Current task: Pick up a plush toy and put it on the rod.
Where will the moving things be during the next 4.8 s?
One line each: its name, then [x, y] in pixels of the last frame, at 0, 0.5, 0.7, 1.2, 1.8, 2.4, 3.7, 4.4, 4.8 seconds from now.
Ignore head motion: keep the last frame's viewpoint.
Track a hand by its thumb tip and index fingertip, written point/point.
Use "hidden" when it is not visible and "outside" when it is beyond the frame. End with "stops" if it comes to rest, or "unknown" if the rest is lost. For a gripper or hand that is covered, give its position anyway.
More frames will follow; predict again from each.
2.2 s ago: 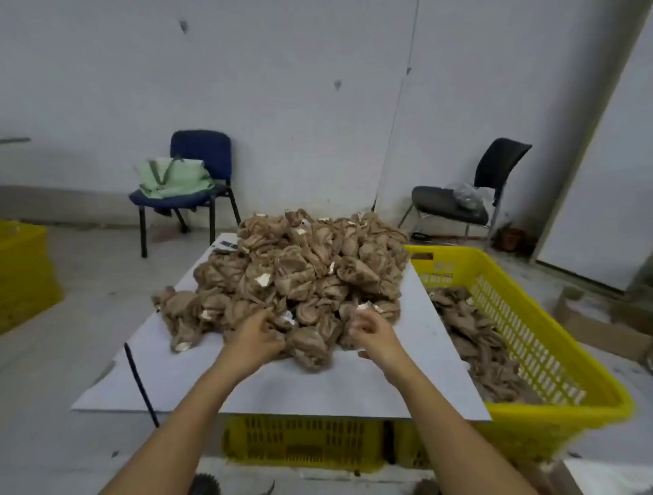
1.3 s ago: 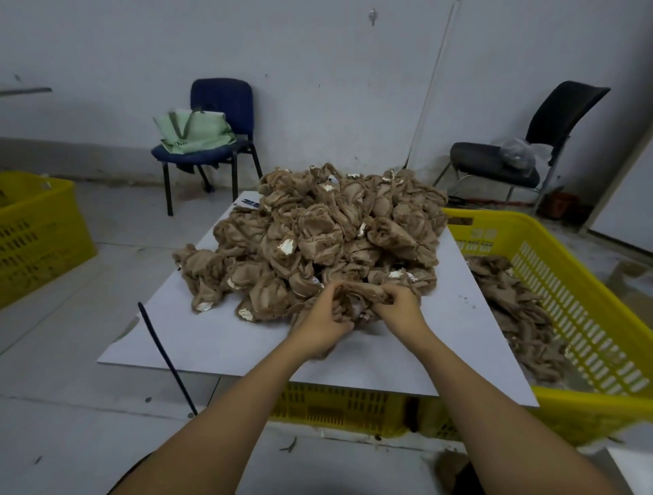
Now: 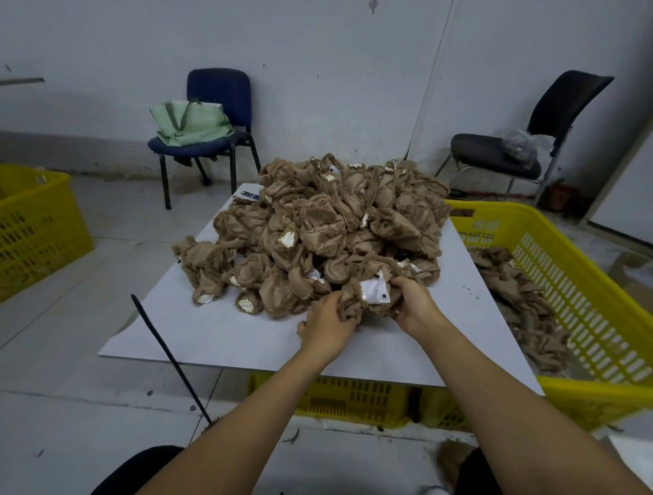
brown plush toy skin: [367, 293] [366, 297] [360, 311] [359, 304] [368, 312] [365, 305] [359, 311] stops
black metal rod with gear base: [188, 386] [188, 386] [188, 386] [188, 386] [188, 386] [188, 386] [188, 386] outside [313, 480]
left hand: [356, 313]/[343, 289] [361, 322]/[348, 295] [346, 314]/[351, 300] [353, 302]/[345, 287] [365, 311]/[355, 294] [367, 324]/[351, 278] [330, 392]/[330, 391] [316, 426]/[324, 429] [355, 337]/[314, 367]
right hand: [389, 283]/[381, 279] [386, 285]/[374, 284] [376, 292]/[370, 287] [375, 269]/[368, 267] [375, 271]/[369, 272] [387, 277]/[381, 274] [384, 299]/[389, 288] [381, 299]/[393, 293] [377, 295]/[383, 286]

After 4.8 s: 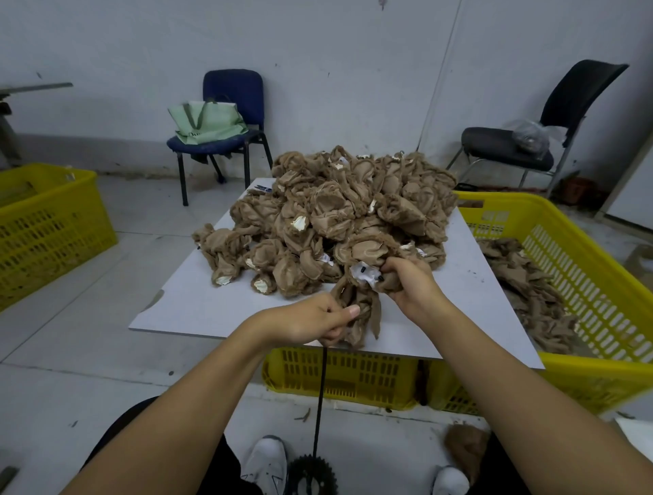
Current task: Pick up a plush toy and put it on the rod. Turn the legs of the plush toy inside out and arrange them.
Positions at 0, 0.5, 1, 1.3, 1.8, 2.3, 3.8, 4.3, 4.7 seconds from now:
brown plush toy skin: [362, 284] [378, 259] [368, 256] [381, 262] [374, 264] [384, 258] [382, 280] [387, 283] [388, 294]
black metal rod with gear base: [320, 403] [350, 378] [374, 367] [375, 369] stops
left hand: [360, 304]/[323, 328] [381, 278]/[360, 304] [398, 285]/[383, 304] [396, 307]/[393, 300] [368, 267]/[361, 251] [374, 282]/[365, 277] [367, 301]/[384, 276] [367, 299]/[379, 274] [367, 310]/[380, 283]
right hand: [382, 271]/[388, 263] [398, 249]/[389, 244] [383, 267]/[397, 265] [400, 283]/[405, 277] [397, 278]/[399, 254] [390, 271]/[393, 256] [381, 310]/[380, 277] [381, 311]/[398, 295] [382, 308]/[394, 304]

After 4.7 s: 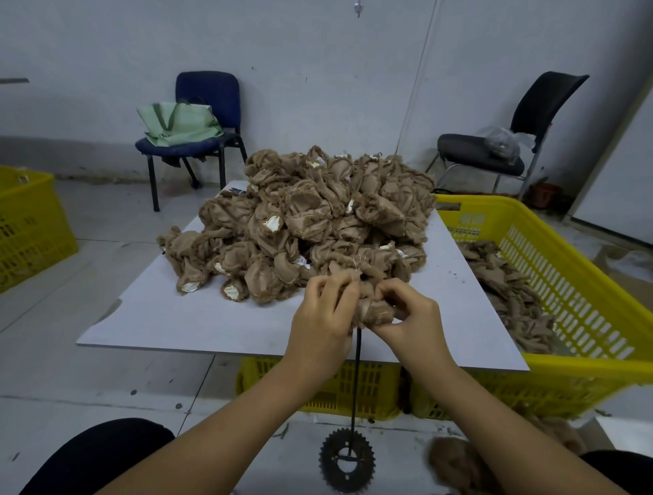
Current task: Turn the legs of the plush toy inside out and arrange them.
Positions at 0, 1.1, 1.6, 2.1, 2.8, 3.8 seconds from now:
brown plush toy skin: [367, 296] [361, 274] [370, 291] [364, 307] [365, 317] [364, 313]
left hand: [345, 314]/[358, 284] [361, 288]/[358, 258] [347, 301]/[367, 294] [356, 313]/[354, 315] [358, 303]/[339, 320] [365, 306]/[371, 292]
right hand: [361, 311]/[374, 306] [366, 290]/[386, 280] [371, 274]/[373, 280] [375, 289]/[377, 302] [362, 294]/[345, 295] [359, 297]/[352, 302]

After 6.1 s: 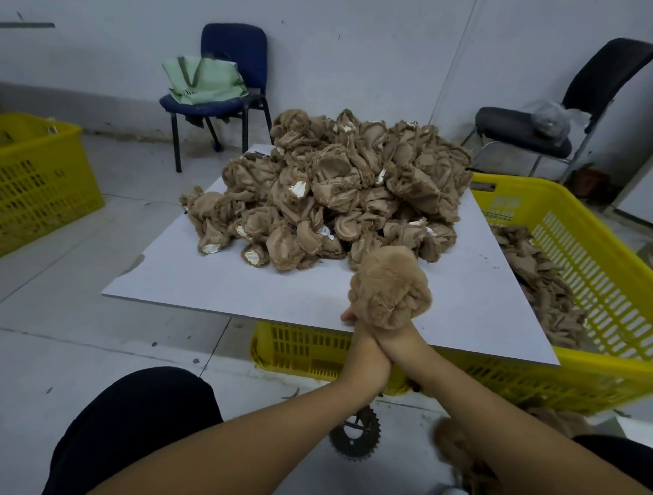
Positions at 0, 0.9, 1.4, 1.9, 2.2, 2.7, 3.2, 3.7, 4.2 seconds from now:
brown plush toy skin: [388, 289] [384, 223] [378, 225] [383, 234] [378, 243] [386, 260] [379, 261] [388, 255] [382, 255]
left hand: [326, 323]/[327, 318] [380, 232]/[363, 209] [364, 233]/[366, 234] [384, 243]/[368, 236] [385, 248]/[367, 242] [389, 248]/[376, 245] [386, 242]/[371, 238] [395, 262]/[379, 260] [367, 243]/[377, 219]
right hand: [372, 351]/[368, 336] [376, 242]/[367, 249] [390, 239]/[404, 261] [393, 242]/[391, 231] [388, 254]/[389, 237] [398, 257]/[380, 237] [386, 270]/[366, 247] [395, 239]/[394, 231] [400, 254]/[399, 237]

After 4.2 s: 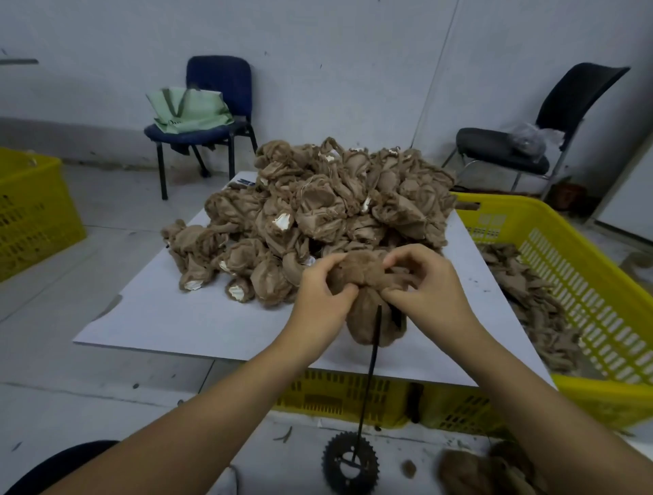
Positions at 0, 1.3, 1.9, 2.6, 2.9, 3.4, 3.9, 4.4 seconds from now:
brown plush toy skin: [369, 291] [371, 324] [367, 333] [372, 336] [371, 339] [350, 339] [360, 337] [348, 363]
left hand: [353, 279]/[362, 255] [394, 341]/[368, 304] [386, 361]/[370, 319] [366, 377]/[364, 322] [364, 362]/[378, 301] [355, 373]/[354, 313] [357, 361]/[359, 316] [355, 405]/[349, 362]
right hand: [388, 289]/[385, 272] [380, 349]/[379, 331] [340, 355]/[346, 326] [357, 368]/[343, 362] [348, 352]/[338, 338] [332, 336]/[327, 328] [324, 331]/[354, 280] [313, 364]/[330, 335]

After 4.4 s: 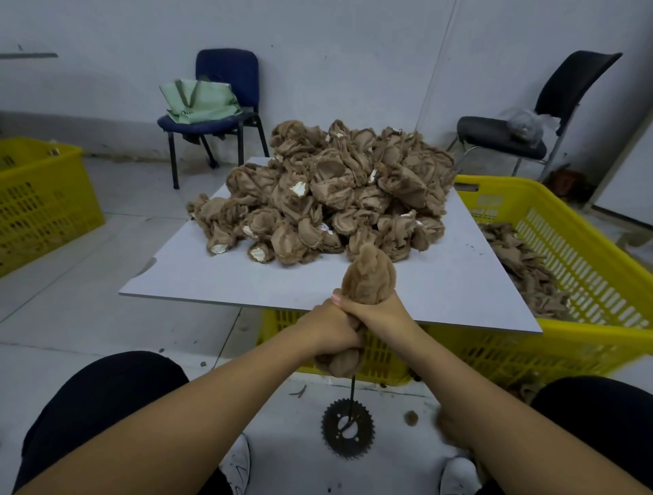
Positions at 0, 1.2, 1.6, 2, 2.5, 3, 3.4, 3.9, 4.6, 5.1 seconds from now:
brown plush toy skin: [359, 301] [360, 281] [358, 298] [352, 315] [359, 293] [358, 298] [370, 275] [354, 290] [362, 292] [371, 294]
left hand: [366, 337]/[359, 307] [349, 270]/[346, 271] [349, 284]/[349, 288] [381, 296]/[365, 301] [369, 246]/[372, 230] [366, 308]/[368, 291] [377, 274]/[371, 260] [354, 295]/[336, 285] [364, 285]/[355, 270] [349, 292]/[360, 264]
right hand: [331, 295]/[344, 276] [357, 263]/[361, 259] unknown

